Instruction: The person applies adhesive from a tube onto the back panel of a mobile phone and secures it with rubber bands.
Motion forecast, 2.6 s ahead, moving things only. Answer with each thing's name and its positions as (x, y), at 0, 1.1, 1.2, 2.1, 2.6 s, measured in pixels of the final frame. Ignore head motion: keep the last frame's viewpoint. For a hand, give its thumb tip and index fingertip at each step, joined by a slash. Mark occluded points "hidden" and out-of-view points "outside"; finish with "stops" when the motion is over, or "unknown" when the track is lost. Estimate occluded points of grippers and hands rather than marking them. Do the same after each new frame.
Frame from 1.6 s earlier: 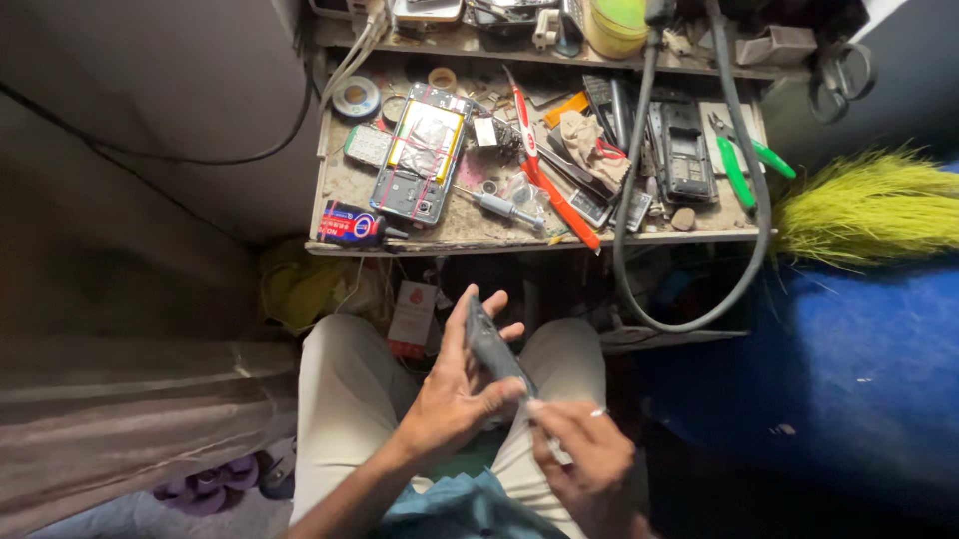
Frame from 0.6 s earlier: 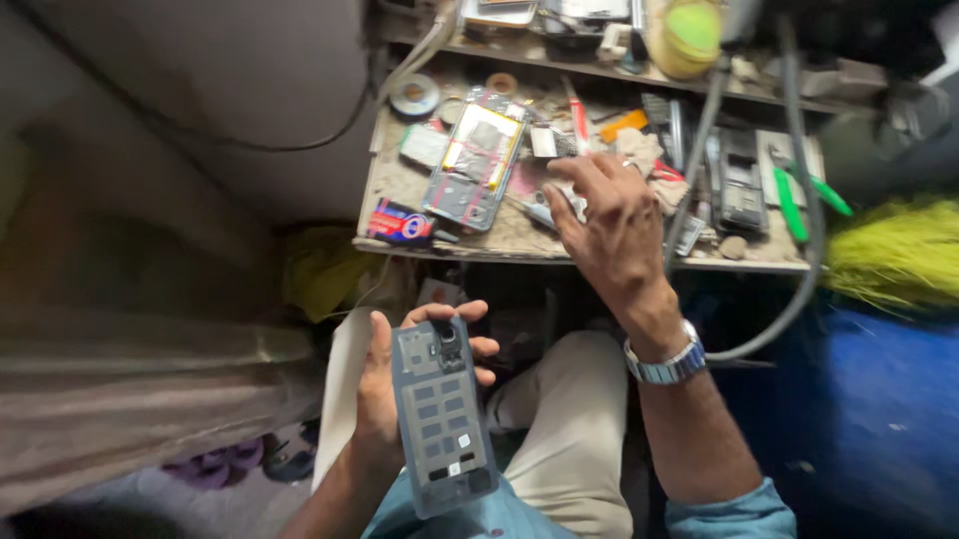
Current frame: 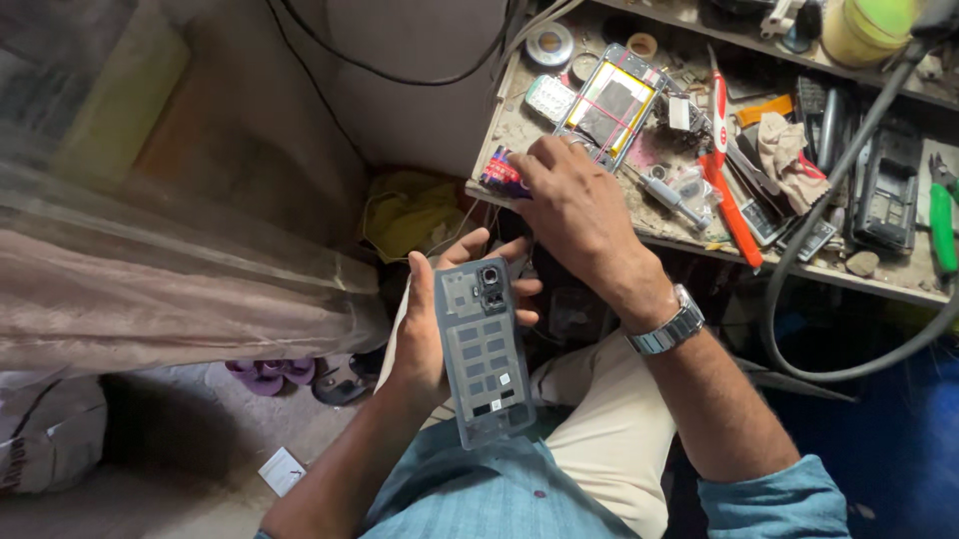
dark grey phone back panel: (484, 352) (492, 304) (496, 307) (438, 299) (405, 337)
red and black glue tube: (505, 172) (565, 308) (565, 310) (616, 241) (651, 192)
left hand: (406, 258)/(486, 234) (526, 302)/(519, 287) (527, 310)/(520, 294) (478, 311)/(481, 269) (374, 262)/(413, 255)
right hand: (522, 208)/(515, 163) (556, 316)/(547, 291) (553, 322)/(538, 294) (618, 256)/(624, 232) (651, 220)/(670, 186)

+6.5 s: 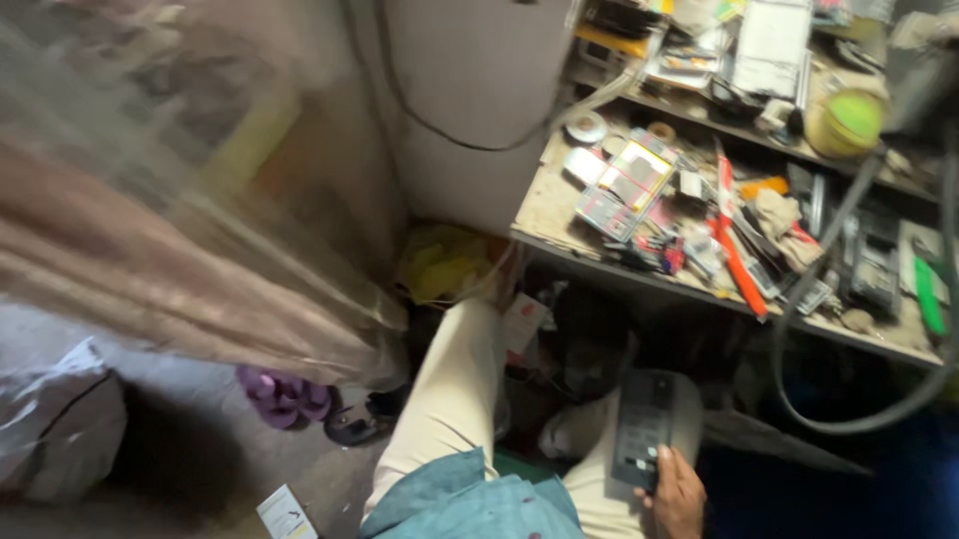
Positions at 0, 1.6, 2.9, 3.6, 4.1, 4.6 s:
dark grey phone back panel: (643, 434) hidden (711, 528) stops
blue and white adhesive tube: hidden outside (633, 531) (622, 528) (632, 520) (636, 512)
left hand: outside (1, 191)/outside (641, 518)/(638, 511) (628, 515)/(635, 504) (619, 502)/(643, 498) (640, 503)/(647, 496)
right hand: (663, 445)/(645, 450) (634, 436)/(631, 437) (640, 529)/(631, 509) (634, 524)/(634, 515) (643, 516)/(644, 504) (639, 518)/(645, 496)

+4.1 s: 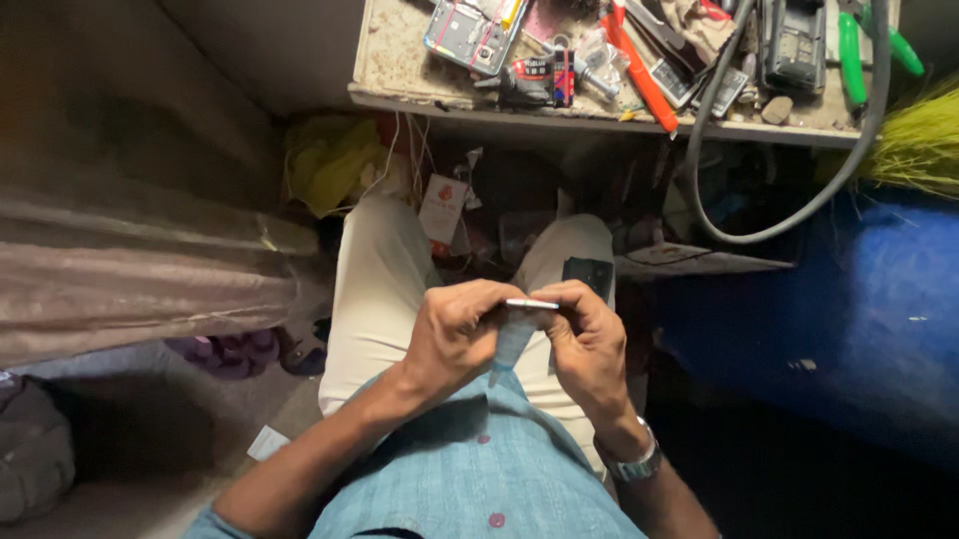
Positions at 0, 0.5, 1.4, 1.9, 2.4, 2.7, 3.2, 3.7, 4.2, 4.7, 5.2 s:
blue and white adhesive tube: (523, 322) (520, 315) (517, 321) (526, 316) (559, 329) (558, 326) (650, 329) (630, 337) (610, 341) (586, 348) (590, 355)
small white tube cap: hidden hidden hidden hidden (502, 310) (503, 307) (306, 178) (406, 68) (402, 80) stops
left hand: (503, 315)/(521, 299) (515, 309)/(520, 297) (525, 314)/(517, 307) (521, 354)/(523, 306) (510, 326)/(518, 302) (510, 315)/(514, 302) (323, 180)/(336, 178) (408, 65)/(401, 58) (567, 296)/(571, 290) (558, 299)/(543, 289) (545, 315)/(538, 304)
right hand: (534, 310)/(531, 298) (529, 316)/(527, 291) (529, 318)/(526, 313) (553, 313)/(543, 301) (571, 334)/(539, 319) (565, 336)/(538, 314) (655, 342)/(628, 310) (649, 347)/(610, 326) (608, 354)/(620, 321) (582, 358)/(600, 327) (586, 370)/(596, 336)

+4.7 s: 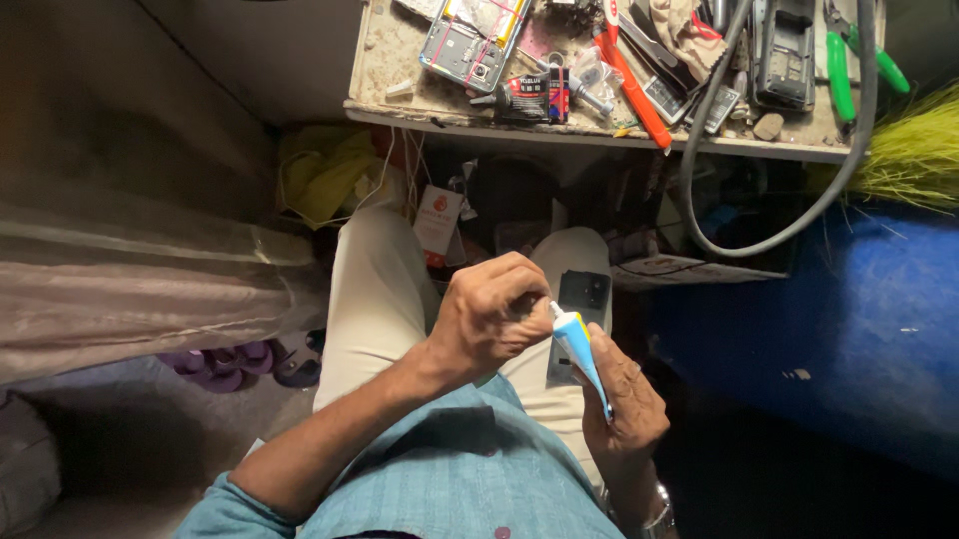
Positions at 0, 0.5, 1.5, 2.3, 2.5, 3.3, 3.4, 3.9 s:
blue and white adhesive tube: (581, 355) (585, 362) (607, 374) (586, 383) (585, 381) (579, 381) (582, 380) (593, 384)
left hand: (553, 306)/(538, 295) (541, 321)/(534, 310) (505, 334)/(499, 329) (534, 337)/(534, 325) (535, 336)/(538, 319) (522, 331)/(519, 327) (522, 332)/(523, 330) (515, 340)/(517, 339)
right hand: (577, 365)/(595, 333) (582, 376)/(591, 342) (616, 387)/(590, 354) (580, 399)/(578, 358) (581, 401)/(577, 358) (579, 400)/(572, 359) (583, 401)/(574, 360) (599, 402)/(578, 365)

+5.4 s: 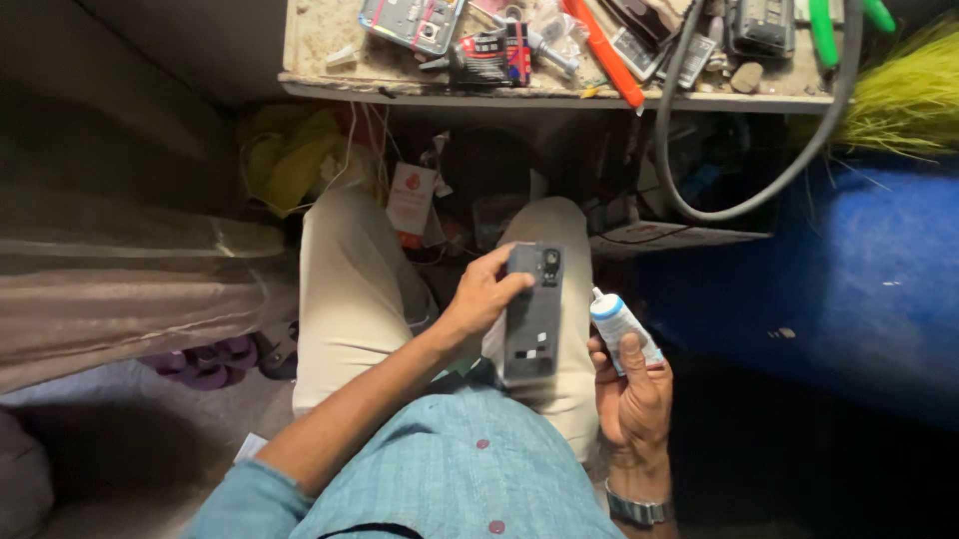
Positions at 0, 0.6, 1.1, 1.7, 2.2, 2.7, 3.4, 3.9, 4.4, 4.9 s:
dark grey phone back panel: (532, 313) (472, 321) (467, 314) stops
blue and white adhesive tube: (623, 331) (514, 309) (485, 318) (485, 321) (483, 320) (495, 308) (505, 301) (508, 297) (514, 297) (524, 292)
left hand: (532, 278)/(541, 257) (408, 265)/(471, 223) (395, 276)/(473, 231) (393, 284)/(473, 235) (391, 283)/(472, 235) (392, 284)/(472, 234) (389, 284)/(470, 234) (386, 282)/(467, 234) (384, 285)/(450, 225) (385, 286)/(446, 224)
right hand: (629, 337)/(611, 318) (505, 323)/(506, 294) (479, 328)/(482, 299) (479, 328)/(481, 302) (482, 325)/(483, 299) (490, 318)/(491, 294) (500, 312)/(502, 289) (505, 306)/(509, 284) (512, 298)/(516, 279) (519, 297)/(522, 279)

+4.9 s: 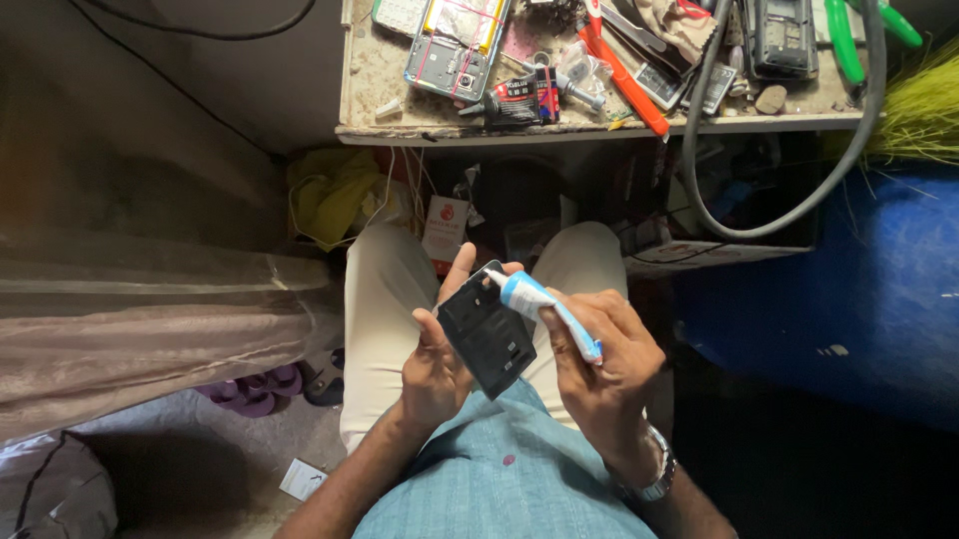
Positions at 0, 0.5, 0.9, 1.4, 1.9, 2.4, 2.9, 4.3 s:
dark grey phone back panel: (487, 329) (484, 329) (484, 329) (484, 330) (488, 330) (511, 317) (527, 317) (535, 297)
blue and white adhesive tube: (547, 310) (555, 305) (556, 305) (556, 309) (553, 317) (572, 306) (582, 293) (527, 325)
left hand: (413, 312)/(468, 248) (412, 311)/(466, 251) (412, 313)/(467, 250) (415, 318)/(467, 249) (415, 318)/(463, 246) (441, 327)/(437, 237) (490, 325)/(490, 299) (499, 325)/(499, 299)
right hand: (542, 316)/(544, 297) (549, 310)/(553, 292) (549, 310)/(554, 294) (551, 312)/(555, 294) (548, 322)/(554, 304) (578, 305)/(557, 291) (575, 301)/(573, 280) (523, 326)/(526, 309)

